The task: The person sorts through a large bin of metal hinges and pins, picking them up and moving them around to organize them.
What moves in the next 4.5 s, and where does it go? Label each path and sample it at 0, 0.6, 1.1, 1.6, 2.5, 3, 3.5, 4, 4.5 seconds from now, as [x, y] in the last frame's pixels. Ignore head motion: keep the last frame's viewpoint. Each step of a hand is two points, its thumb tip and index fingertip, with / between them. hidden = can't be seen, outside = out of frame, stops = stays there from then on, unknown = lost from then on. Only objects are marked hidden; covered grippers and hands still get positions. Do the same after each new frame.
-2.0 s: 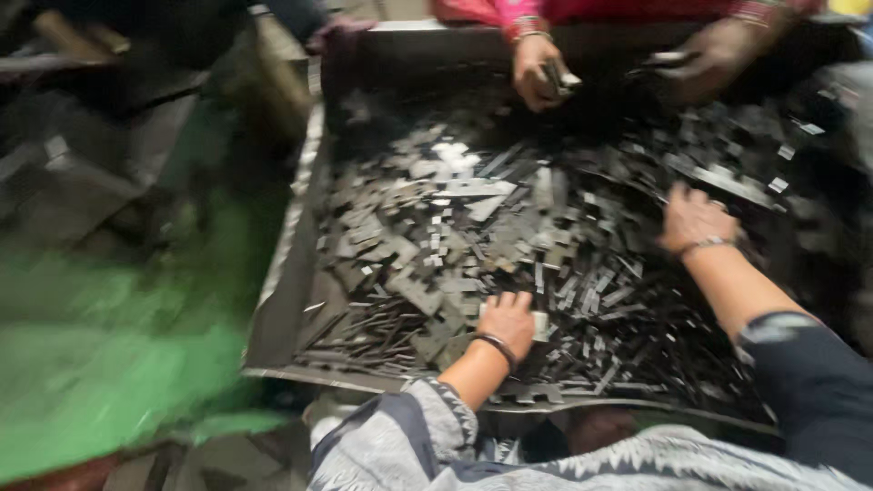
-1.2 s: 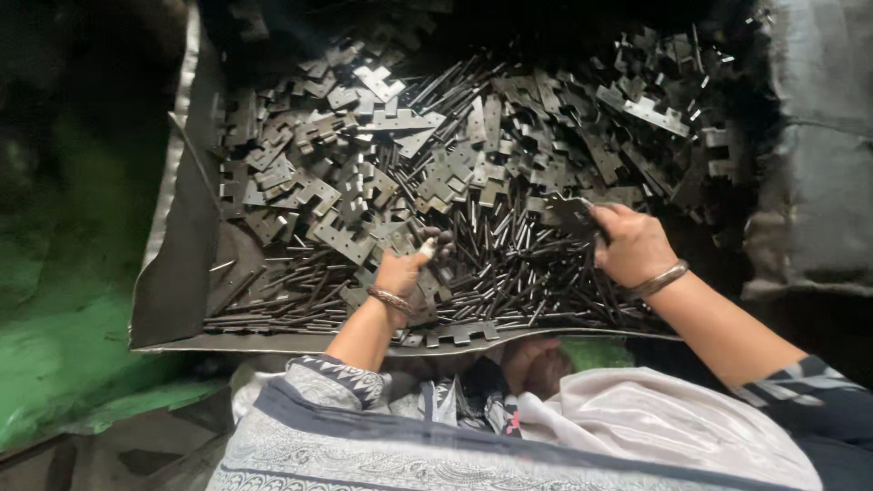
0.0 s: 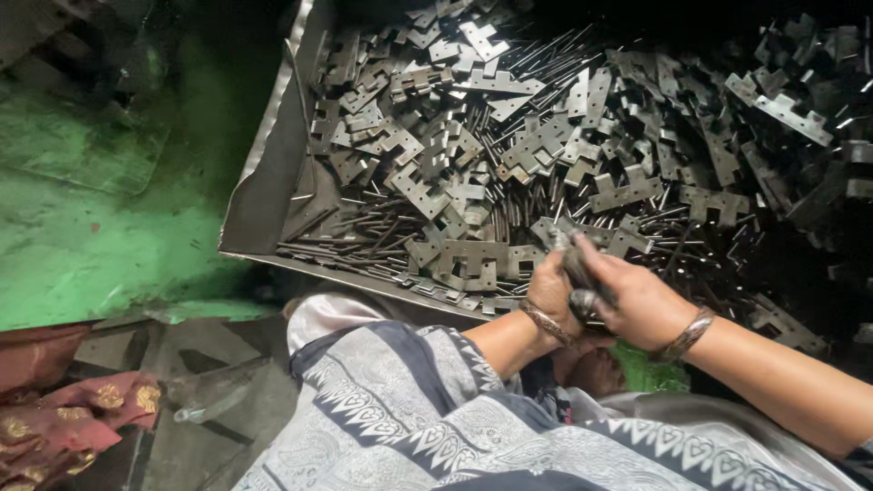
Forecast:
dark notched hinge leaf: [578, 267] outside hidden hidden hidden hidden hidden hidden hidden
notched steel hinge leaf: [566, 259] outside hidden hidden hidden hidden hidden hidden hidden
notched steel hinge leaf: hidden hidden [506, 200] [555, 226] [573, 240] outside hidden hidden hidden
notched steel hinge leaf: hidden hidden hidden [713, 267] [624, 229] outside hidden hidden hidden
notched steel hinge leaf: hidden hidden hidden hidden hidden [572, 241] [572, 241] [589, 238] [759, 235]
notched steel hinge leaf: hidden hidden hidden hidden hidden hidden [498, 195] [497, 178] [496, 163]
left hand: [572, 248]/[607, 248] [481, 259]/[469, 226] [508, 191]/[519, 181] [552, 240]/[544, 215] [569, 213]/[587, 207] [482, 240]/[477, 219] [529, 214]/[525, 204] [564, 216]/[550, 200] [522, 168]/[527, 160]
right hand: [606, 292]/[584, 232] outside [655, 254]/[616, 219] [706, 279]/[693, 255] [656, 254]/[658, 220] [829, 249]/[832, 221] unknown

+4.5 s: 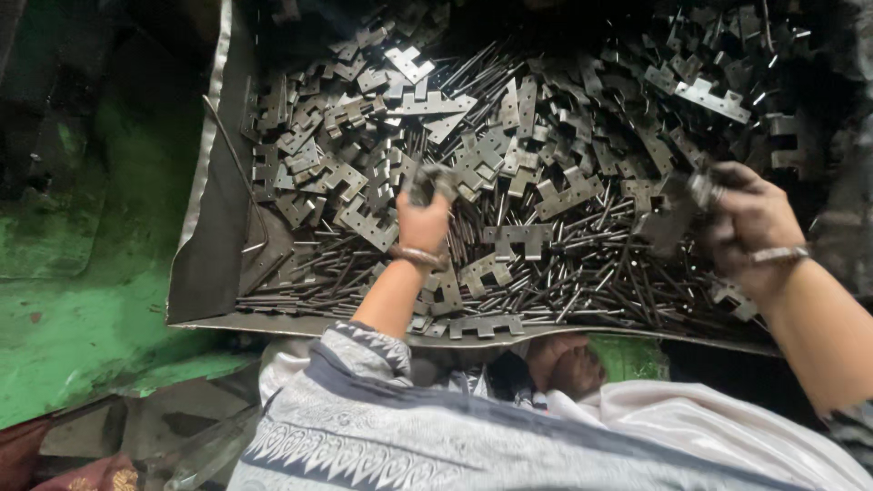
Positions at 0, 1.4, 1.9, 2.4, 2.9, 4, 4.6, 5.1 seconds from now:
notched steel hinge leaf: [428, 184] [497, 258] [446, 153] [455, 202] [511, 243] hidden hidden hidden
notched steel hinge leaf: [517, 241] [517, 241] [537, 244] [618, 225] [528, 250] hidden hidden hidden
notched steel hinge leaf: hidden hidden hidden hidden hidden hidden [448, 174] [490, 205]
left hand: [453, 186]/[457, 176] [497, 251]/[496, 238] [461, 189]/[460, 140] [448, 216]/[445, 206] [504, 226]/[532, 221] [436, 236]/[436, 229] [461, 205]/[463, 183] [499, 208]/[500, 195]
right hand: [667, 207]/[667, 183] [687, 211]/[661, 177] [588, 265]/[554, 233] [648, 238]/[644, 213] [564, 261]/[558, 224] [699, 200]/[679, 172] [573, 252]/[538, 236] [665, 216]/[662, 193]

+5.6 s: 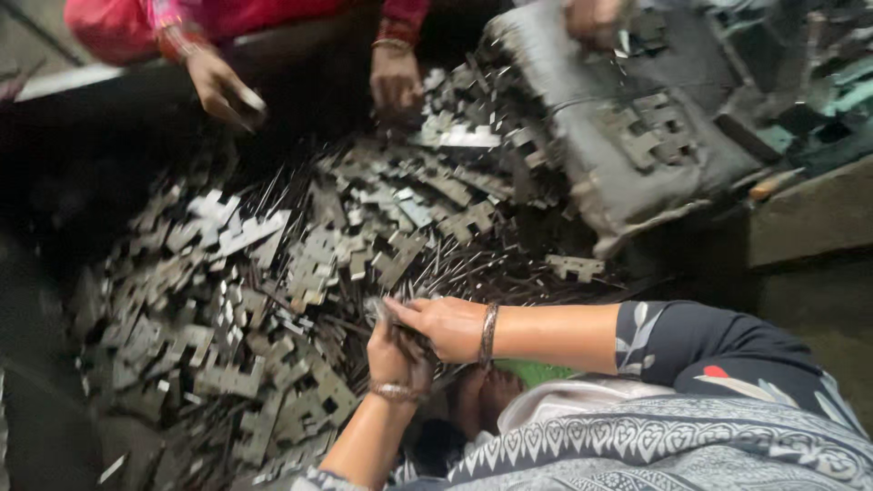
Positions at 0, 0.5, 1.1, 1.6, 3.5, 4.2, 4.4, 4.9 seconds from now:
notched steel hinge leaf: [398, 325] [719, 93] hidden hidden hidden hidden hidden hidden
notched steel hinge leaf: [405, 325] [719, 93] hidden hidden hidden hidden hidden hidden
notched steel hinge leaf: hidden hidden [407, 242] [390, 229] [434, 279] hidden hidden hidden
notched steel hinge leaf: hidden hidden hidden hidden hidden [307, 342] [396, 325] [324, 297]
notched steel hinge leaf: [467, 222] [467, 222] [467, 222] [467, 222] [467, 222] [467, 222] [467, 222] [452, 250]
left hand: [387, 307]/[415, 290] [371, 342]/[375, 323] [309, 377]/[283, 355] [306, 364]/[275, 343] [432, 322]/[413, 292] [301, 336]/[303, 320] [356, 324]/[368, 314] [350, 318]/[342, 292]
right hand: [427, 330]/[387, 290] [700, 104]/[703, 74] [509, 189]/[486, 159] [426, 240]/[394, 231] [467, 285]/[441, 255] [622, 117]/[617, 100] [503, 209]/[493, 198] [496, 247]/[473, 242]

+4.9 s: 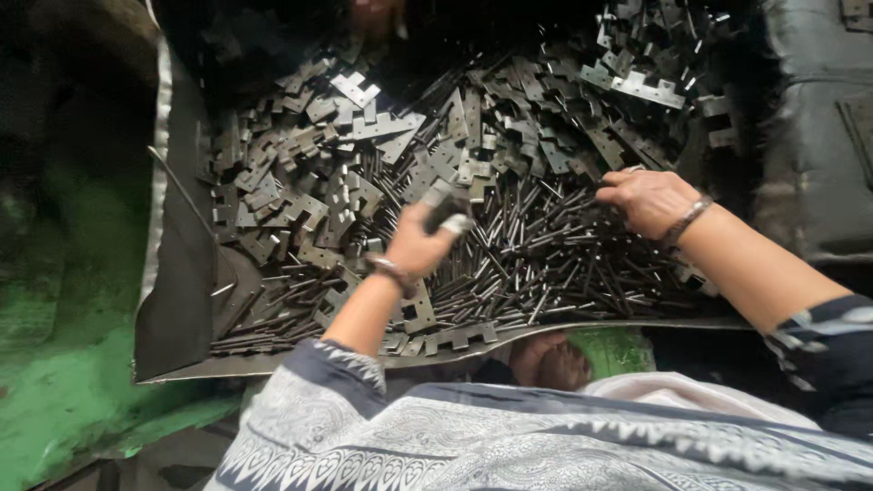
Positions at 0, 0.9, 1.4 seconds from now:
notched steel hinge leaf: [442, 207] [378, 223] [487, 265]
notched steel hinge leaf: [595, 198] [539, 238] [520, 258]
left hand: [460, 236]/[460, 207] [412, 228]/[414, 218] [473, 253]/[493, 243]
right hand: [629, 215]/[604, 202] [558, 256]/[560, 199] [533, 275]/[520, 243]

